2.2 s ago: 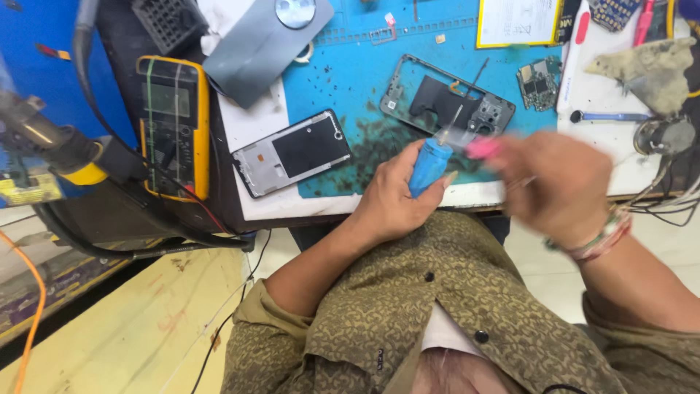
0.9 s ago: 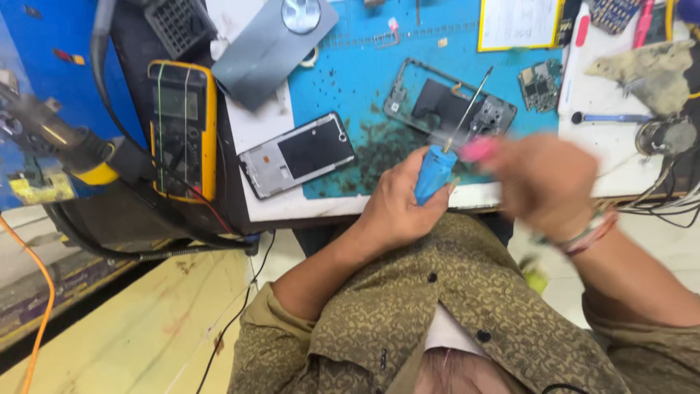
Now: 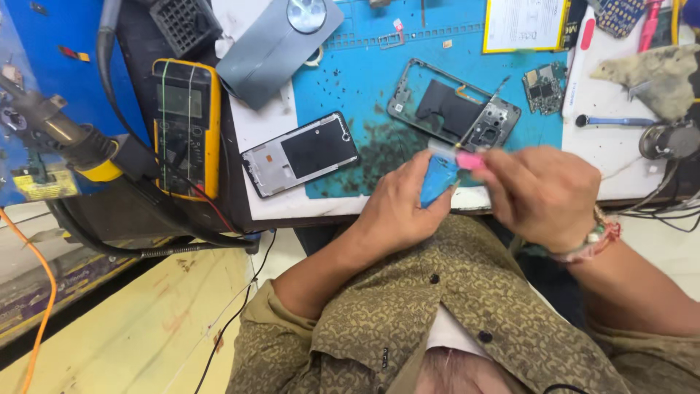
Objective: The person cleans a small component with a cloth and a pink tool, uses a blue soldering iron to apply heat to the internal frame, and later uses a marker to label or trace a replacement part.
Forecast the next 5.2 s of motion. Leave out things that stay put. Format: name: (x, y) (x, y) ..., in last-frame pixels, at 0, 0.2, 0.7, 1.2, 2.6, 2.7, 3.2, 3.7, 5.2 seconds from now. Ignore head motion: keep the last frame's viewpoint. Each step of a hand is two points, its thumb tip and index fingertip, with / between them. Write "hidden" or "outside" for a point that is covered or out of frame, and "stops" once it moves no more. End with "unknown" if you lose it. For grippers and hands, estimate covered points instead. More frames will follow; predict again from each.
blue rotary tool with metal tip: (440, 176) (440, 175) (439, 174) (441, 175) (410, 203) (406, 206) (408, 213) (426, 209) (558, 171)
pink-handled blade tool: (468, 160) (557, 99) (617, 29) (543, 93) (504, 99) (567, 49) (573, 39) (627, 29) hidden
left hand: (451, 188)/(443, 156) (449, 191)/(440, 153) (444, 189)/(434, 151) (445, 189)/(433, 146) (392, 178)/(425, 208) (387, 187)/(422, 211) (387, 196)/(421, 223) (421, 191)/(453, 211) (480, 182)/(485, 156)
right hand: (488, 174)/(502, 166) (543, 113)/(547, 123) (603, 98)/(586, 101) (552, 130)/(548, 139) (528, 118)/(521, 131) (554, 74)/(540, 100) (567, 66)/(554, 104) (541, 118)/(524, 109) (551, 185)/(575, 164)

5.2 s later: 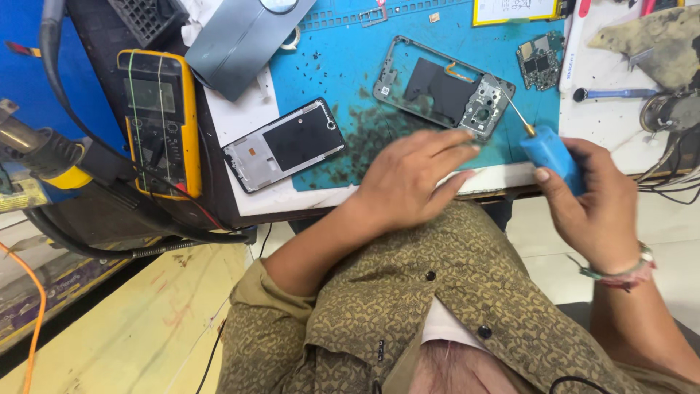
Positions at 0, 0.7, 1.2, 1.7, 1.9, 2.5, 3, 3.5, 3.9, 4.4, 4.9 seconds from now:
blue rotary tool with metal tip: (550, 156) (572, 167) (569, 164) (572, 167) (571, 168) (571, 166) (565, 157) (561, 154) (569, 153) (568, 149) (557, 140)
left hand: (469, 174)/(474, 147) (472, 156)/(477, 120) stops
right hand: (542, 172)/(567, 149) (560, 176)/(591, 161) (550, 168)/(586, 152) (556, 174)/(588, 156) (555, 174)/(589, 158) (555, 174)/(588, 157) (550, 165)/(581, 149) (547, 163)/(577, 144) (558, 164)/(586, 145) (560, 161)/(585, 143) (549, 151)/(573, 132)

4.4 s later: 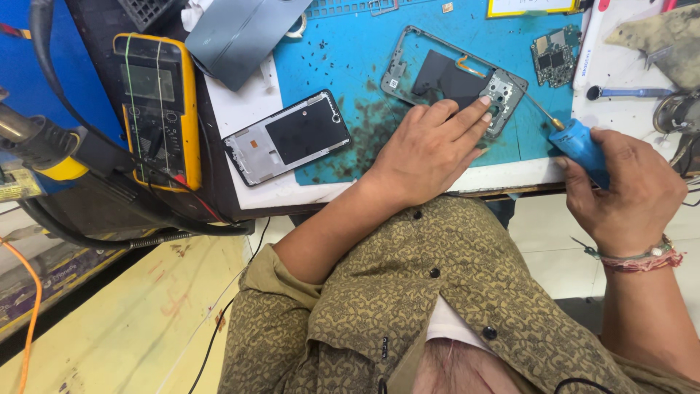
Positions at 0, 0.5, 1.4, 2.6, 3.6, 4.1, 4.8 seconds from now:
blue rotary tool with metal tip: (580, 149) (569, 139) (505, 95) (491, 86) stops
right hand: (570, 161)/(598, 143) (560, 150)/(586, 132) (505, 113)/(521, 83) (493, 104)/(507, 71) (490, 102)/(505, 71) (491, 104)/(506, 73) (491, 108)/(505, 75)

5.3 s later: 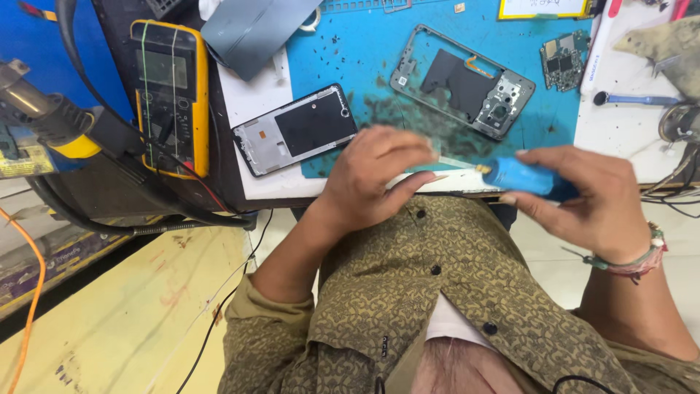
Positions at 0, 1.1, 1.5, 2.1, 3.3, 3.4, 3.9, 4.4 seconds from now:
blue rotary tool with metal tip: (521, 177) (526, 199) (526, 204) (575, 165) (487, 160) (487, 160) (490, 165) (492, 168)
gray phone internal frame: (462, 82) (462, 82) (462, 82) (462, 82) (469, 61) stops
left hand: (429, 178)/(431, 160) (426, 191)/(424, 173) (413, 194)/(390, 188) (426, 114)/outside (423, 148)/(405, 116) stops
right hand: (511, 196)/(525, 156) (517, 221)/(528, 182) (522, 226)/(532, 186) (570, 181)/(590, 158) (477, 174)/(497, 144) (479, 175)/(496, 146) (482, 179)/(499, 151) (482, 181)/(500, 153)

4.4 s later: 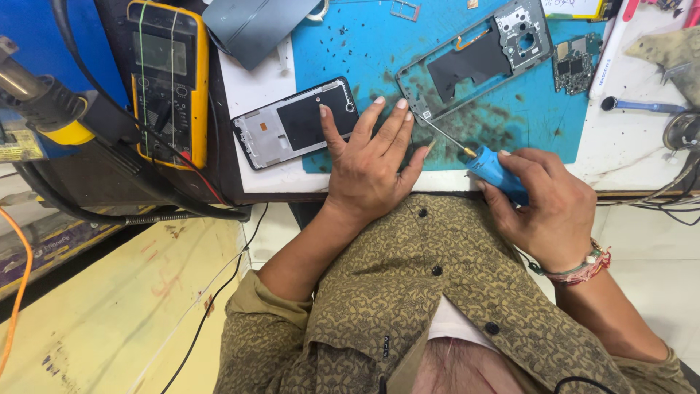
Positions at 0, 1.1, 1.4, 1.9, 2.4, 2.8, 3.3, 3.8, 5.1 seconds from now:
blue rotary tool with metal tip: (494, 173) (475, 156) (470, 149) (471, 152) (474, 155) (472, 155) (507, 198) (591, 147) (548, 157)
gray phone internal frame: (474, 60) (472, 56) (469, 53) (468, 53) (468, 52) (470, 52) (469, 55) (469, 55) (444, 107)
left hand: (425, 150)/(407, 117) (426, 151)/(409, 113) (426, 149)/(412, 112) (425, 150)/(412, 112) (425, 150)/(414, 112) (424, 150)/(413, 112) (422, 186)/(422, 175) (411, 164)/(394, 165) (442, 146)/(414, 86)
right hand: (485, 185)/(504, 158) (464, 171)/(485, 142) (459, 165)/(480, 135) (461, 167)/(479, 137) (464, 168)/(483, 139) (464, 170)/(481, 138) (498, 219)/(508, 182) (575, 172)/(601, 144) (531, 161)/(567, 143)

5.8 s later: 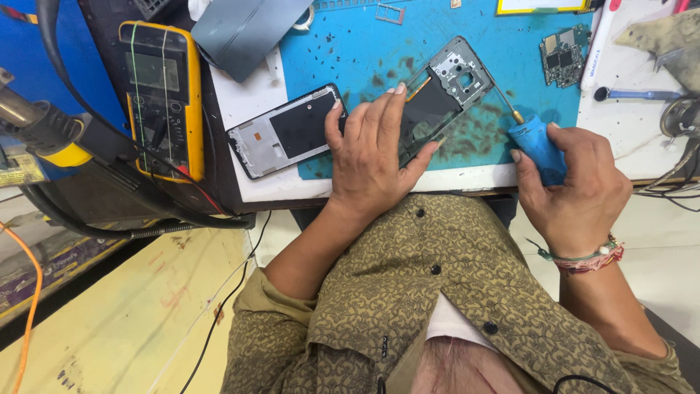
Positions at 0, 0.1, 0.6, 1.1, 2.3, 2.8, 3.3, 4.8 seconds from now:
blue rotary tool with metal tip: (537, 148) (536, 146) (530, 137) (524, 129) (524, 127) (537, 147) (544, 157) (490, 115)
gray phone internal frame: (430, 104) (430, 103) (430, 102) (429, 101) (430, 101) (429, 101) (430, 101) (410, 55)
left hand: (435, 146)/(398, 86) (434, 146)/(397, 87) (434, 147)/(397, 86) (434, 146)/(396, 84) (435, 147)/(395, 86) (433, 145)/(392, 85) (434, 143)/(393, 85) (408, 134)/(396, 104)
right hand: (520, 152)/(553, 135) (519, 150)/(552, 133) (513, 144)/(546, 125) (507, 138)/(539, 117) (506, 135)/(539, 115) (521, 154)/(553, 134) (531, 164)/(563, 141) (483, 133)/(493, 99)

